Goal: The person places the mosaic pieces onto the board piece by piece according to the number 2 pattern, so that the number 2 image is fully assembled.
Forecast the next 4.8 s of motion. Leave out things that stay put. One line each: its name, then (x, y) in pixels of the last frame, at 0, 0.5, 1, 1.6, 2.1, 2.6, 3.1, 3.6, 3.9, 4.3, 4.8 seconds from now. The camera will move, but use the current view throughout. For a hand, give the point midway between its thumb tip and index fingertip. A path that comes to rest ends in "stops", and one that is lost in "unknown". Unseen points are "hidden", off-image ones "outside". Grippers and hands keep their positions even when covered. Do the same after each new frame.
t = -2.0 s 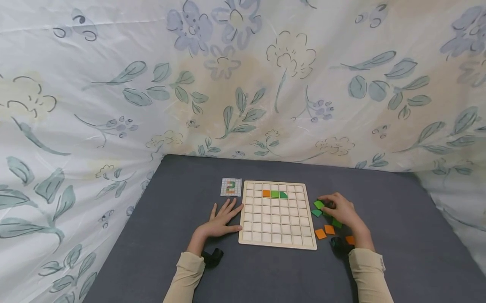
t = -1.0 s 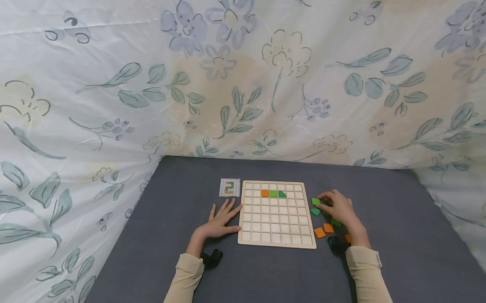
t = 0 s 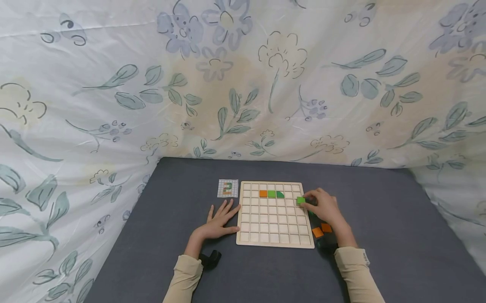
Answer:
light green square tile: (301, 200) (295, 202) (287, 202) (282, 202) stops
right hand: (304, 202) (298, 203) (290, 204) (285, 204) (284, 204) (284, 203) (287, 204) (293, 203) (300, 203) (307, 203) (312, 208)

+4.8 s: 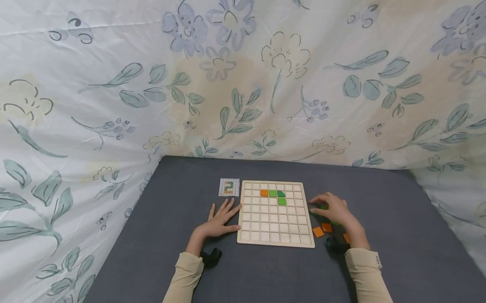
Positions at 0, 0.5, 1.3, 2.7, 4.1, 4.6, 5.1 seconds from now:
dark green quarter-circle tile: (314, 211) (314, 210) (313, 209) (313, 209) (299, 203) (288, 204) (286, 204)
right hand: (313, 208) (317, 212) (317, 212) (314, 211) (301, 206) (289, 207) (288, 207)

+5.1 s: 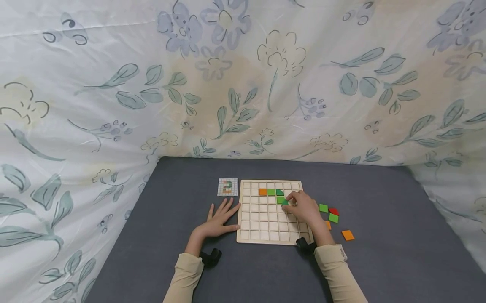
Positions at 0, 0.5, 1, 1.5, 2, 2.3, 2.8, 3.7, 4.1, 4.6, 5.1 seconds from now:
right hand: (287, 205) (288, 204) (288, 204) (288, 205) (285, 207) (284, 209) (284, 208) (297, 206) (307, 207) (318, 208) (327, 211)

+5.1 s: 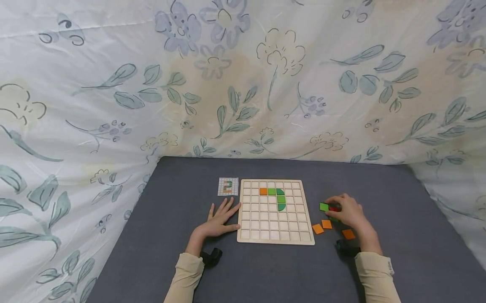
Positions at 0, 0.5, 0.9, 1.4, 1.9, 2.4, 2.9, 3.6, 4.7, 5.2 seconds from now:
light green square tile: (324, 207) (323, 206) (320, 204) (309, 202) (298, 205) (288, 204) (276, 205) (273, 208) stops
right hand: (328, 209) (329, 210) (326, 206) (314, 205) (303, 208) (293, 207) (280, 208) (276, 211) (290, 204) (323, 208)

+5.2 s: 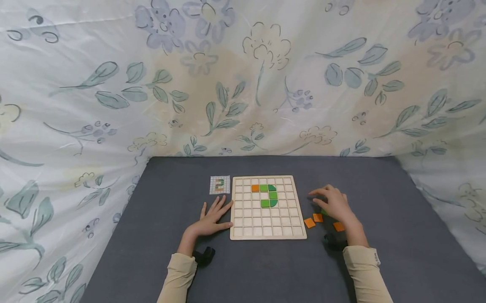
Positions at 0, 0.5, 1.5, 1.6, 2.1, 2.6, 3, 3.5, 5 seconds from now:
right hand: (313, 199) (331, 202) (331, 205) (330, 204) (330, 204) (330, 205) (331, 205) (332, 206) (325, 199)

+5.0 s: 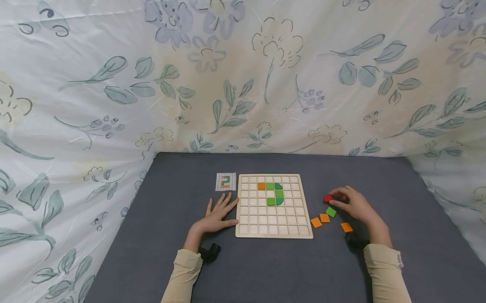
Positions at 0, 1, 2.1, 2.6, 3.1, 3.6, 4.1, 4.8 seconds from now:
red quarter-circle tile: (327, 199) (308, 194) (279, 195) (267, 198) (263, 200) stops
right hand: (332, 199) (312, 196) (283, 197) (270, 199) (266, 202) (265, 203) (265, 203) (269, 202)

